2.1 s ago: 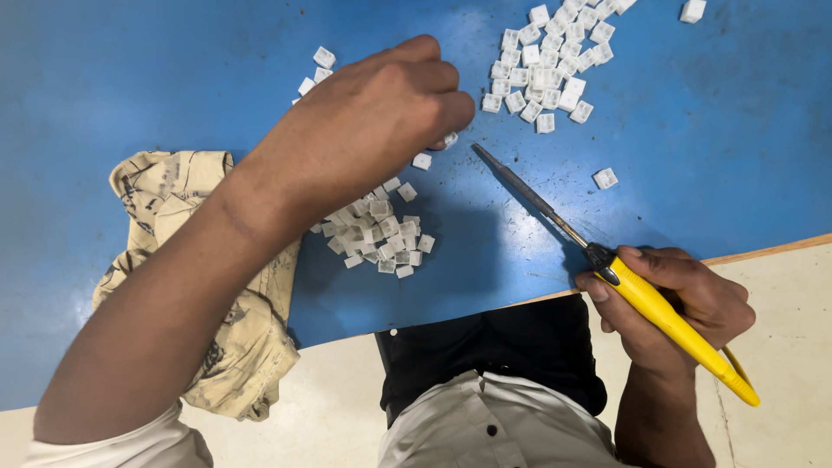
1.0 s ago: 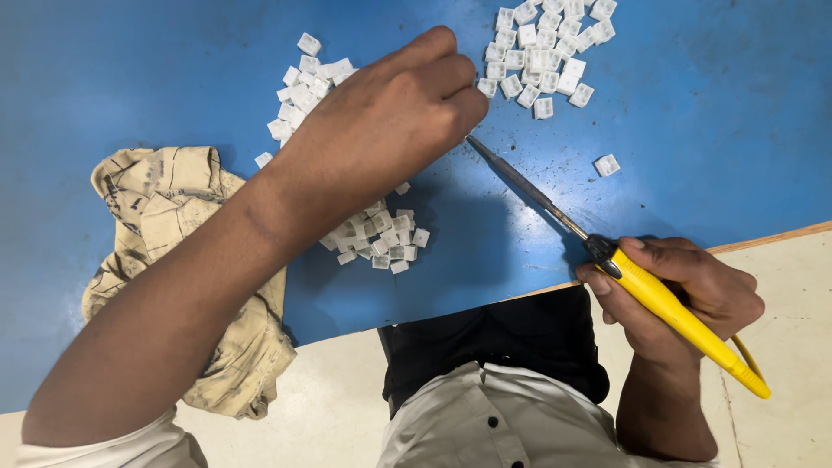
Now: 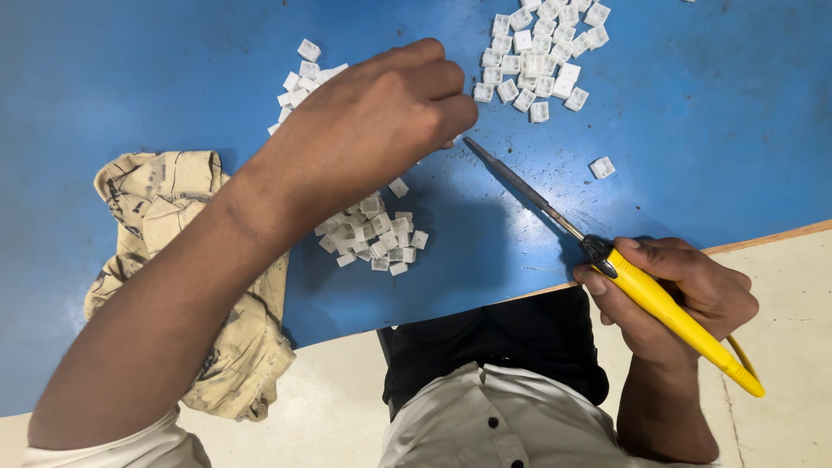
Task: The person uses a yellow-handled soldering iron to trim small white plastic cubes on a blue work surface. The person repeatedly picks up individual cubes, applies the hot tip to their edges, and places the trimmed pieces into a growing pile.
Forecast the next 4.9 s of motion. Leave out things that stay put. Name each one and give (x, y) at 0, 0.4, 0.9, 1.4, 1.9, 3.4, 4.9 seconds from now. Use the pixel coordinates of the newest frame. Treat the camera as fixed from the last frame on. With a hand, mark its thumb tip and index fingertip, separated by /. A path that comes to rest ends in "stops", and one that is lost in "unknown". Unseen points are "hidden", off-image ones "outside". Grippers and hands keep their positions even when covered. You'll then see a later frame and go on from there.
small white plastic cube: (417, 157) (417, 157) (417, 157) (431, 144) (445, 131) (452, 128) hidden
left hand: (428, 128)/(439, 124) (431, 130)/(446, 126) (441, 142)/(443, 114) (435, 145)/(421, 129) (428, 130)/(427, 125) (443, 138)/(451, 119) (438, 148)/(455, 110)

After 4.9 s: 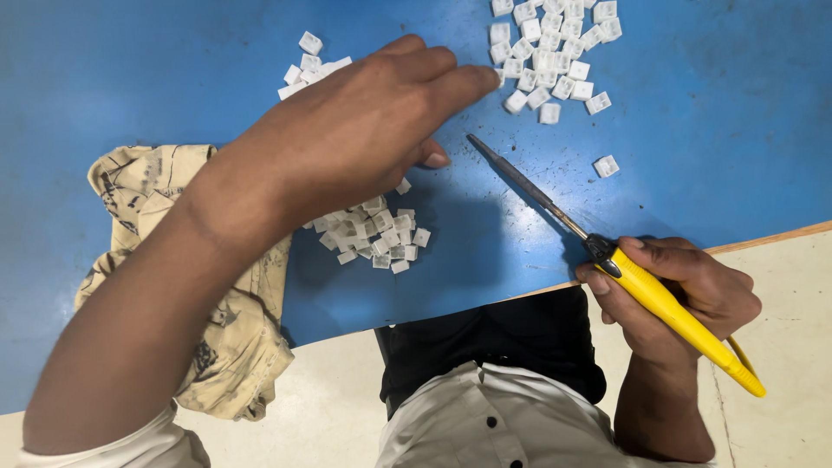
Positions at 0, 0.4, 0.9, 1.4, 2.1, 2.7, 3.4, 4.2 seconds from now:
small white plastic cube: (403, 186) (421, 162) (441, 134) (449, 130) (466, 132) (463, 125) (456, 132) hidden
left hand: (438, 146)/(457, 108) (390, 175)/(403, 165) (428, 135)/(432, 124) (439, 131)/(432, 127) (442, 123)/(446, 123) (440, 121)/(447, 118) (436, 125)/(439, 122) (441, 126)/(447, 124)

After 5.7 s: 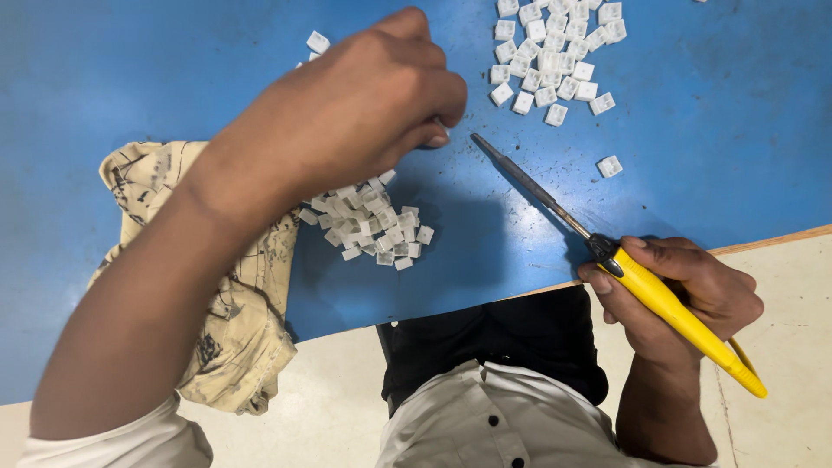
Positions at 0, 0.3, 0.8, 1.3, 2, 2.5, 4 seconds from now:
small white plastic cube: (441, 126) (442, 117) (452, 120) (464, 133) (461, 130) (458, 127) hidden
left hand: (437, 138)/(430, 125) (436, 136)/(435, 111) (440, 119)/(434, 116) (442, 124)/(457, 116) (446, 122)/(451, 114) (446, 133)/(450, 120) (446, 141)/(469, 97)

